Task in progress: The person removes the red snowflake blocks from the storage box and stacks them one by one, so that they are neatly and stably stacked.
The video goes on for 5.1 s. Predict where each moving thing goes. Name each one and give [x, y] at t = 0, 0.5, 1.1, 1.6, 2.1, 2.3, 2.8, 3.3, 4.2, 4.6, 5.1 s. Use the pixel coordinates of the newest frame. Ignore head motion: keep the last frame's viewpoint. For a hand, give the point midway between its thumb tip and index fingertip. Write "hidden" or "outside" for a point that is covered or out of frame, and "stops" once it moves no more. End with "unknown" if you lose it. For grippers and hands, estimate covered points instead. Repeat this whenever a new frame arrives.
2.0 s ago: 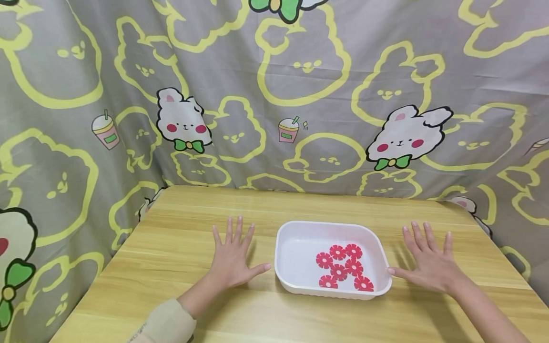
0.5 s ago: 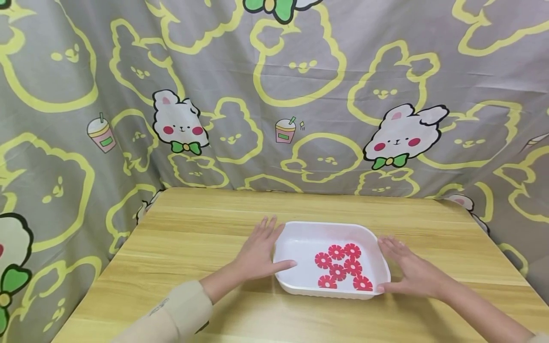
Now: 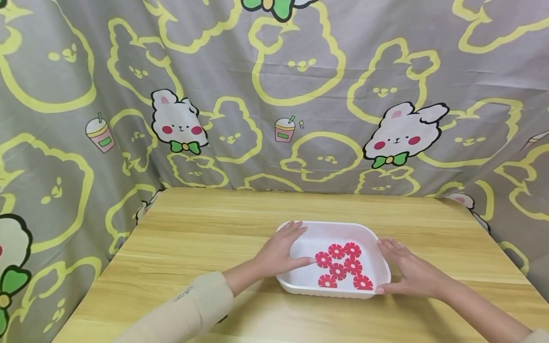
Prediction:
red snowflake block: [323, 259] [323, 259] [323, 259] [323, 257] [322, 259] [322, 259] [318, 255] [309, 249] [275, 245] [257, 247] [250, 257]
left hand: [311, 246] [324, 247] [321, 261] [320, 261] [320, 263] [319, 263] [316, 258] [306, 252] [271, 248] [253, 252] [246, 262]

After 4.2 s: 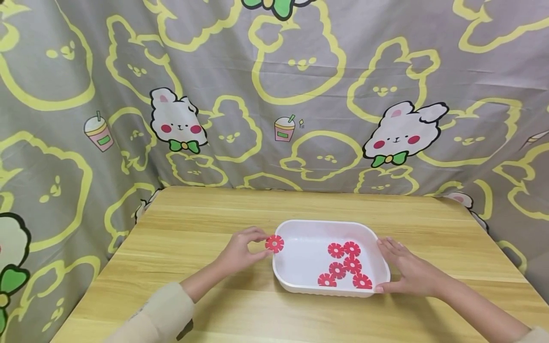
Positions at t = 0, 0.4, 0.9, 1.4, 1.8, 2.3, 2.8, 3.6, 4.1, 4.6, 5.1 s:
red snowflake block: [274, 244] [257, 246] [250, 256] stops
left hand: [271, 247] [252, 251] [246, 262] [245, 264] [244, 261] [252, 237] [280, 238] [320, 258] [330, 277] [322, 282] [323, 281]

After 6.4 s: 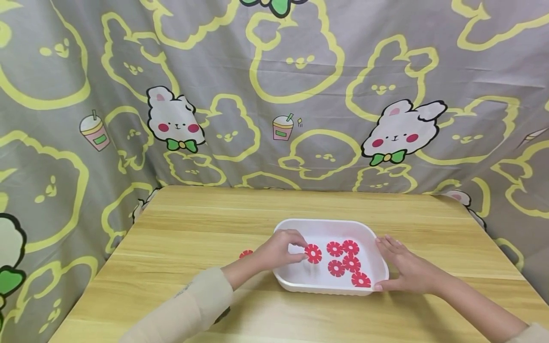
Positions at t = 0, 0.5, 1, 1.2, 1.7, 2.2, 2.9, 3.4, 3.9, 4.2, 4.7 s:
red snowflake block: [313, 253] [297, 244] [280, 242] [272, 241] [254, 250] [248, 255] stops
left hand: [309, 256] [291, 247] [274, 246] [266, 246] [248, 255] [242, 261] [242, 261] [241, 260] [241, 259] [241, 259] [240, 251]

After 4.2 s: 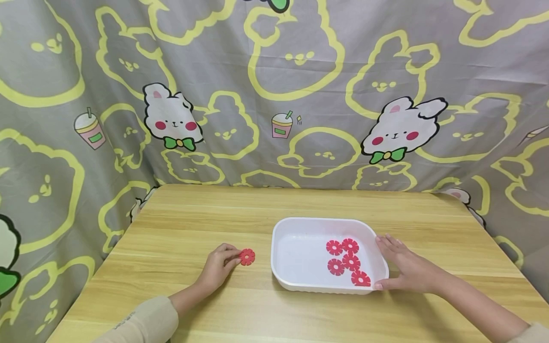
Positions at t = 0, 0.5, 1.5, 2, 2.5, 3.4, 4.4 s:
left hand: [240, 259] [239, 250] [285, 229] [315, 228] [334, 228] [330, 248] [331, 251]

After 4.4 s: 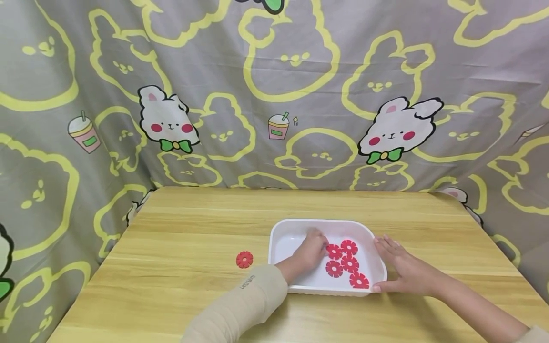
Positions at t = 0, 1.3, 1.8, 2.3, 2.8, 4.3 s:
red snowflake block: [334, 252] [312, 249] [298, 240] [280, 241] [260, 244] [244, 258]
left hand: [329, 252] [308, 249] [294, 241] [274, 243] [253, 246] [238, 262]

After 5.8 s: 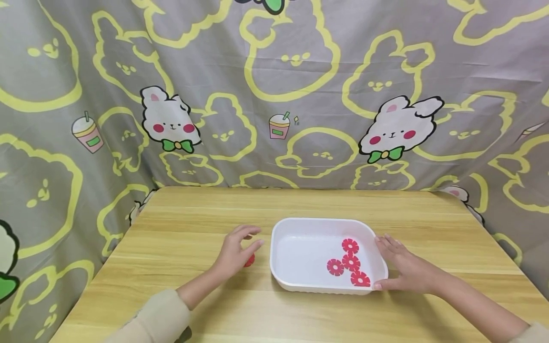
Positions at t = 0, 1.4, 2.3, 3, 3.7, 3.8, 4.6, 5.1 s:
red snowflake block: [335, 267] [335, 267] [336, 268] [328, 262] [316, 256] [313, 254] [292, 246] [277, 245]
left hand: [263, 238] [335, 252] [331, 267] [325, 262] [312, 255] [310, 254] [288, 247] [272, 246]

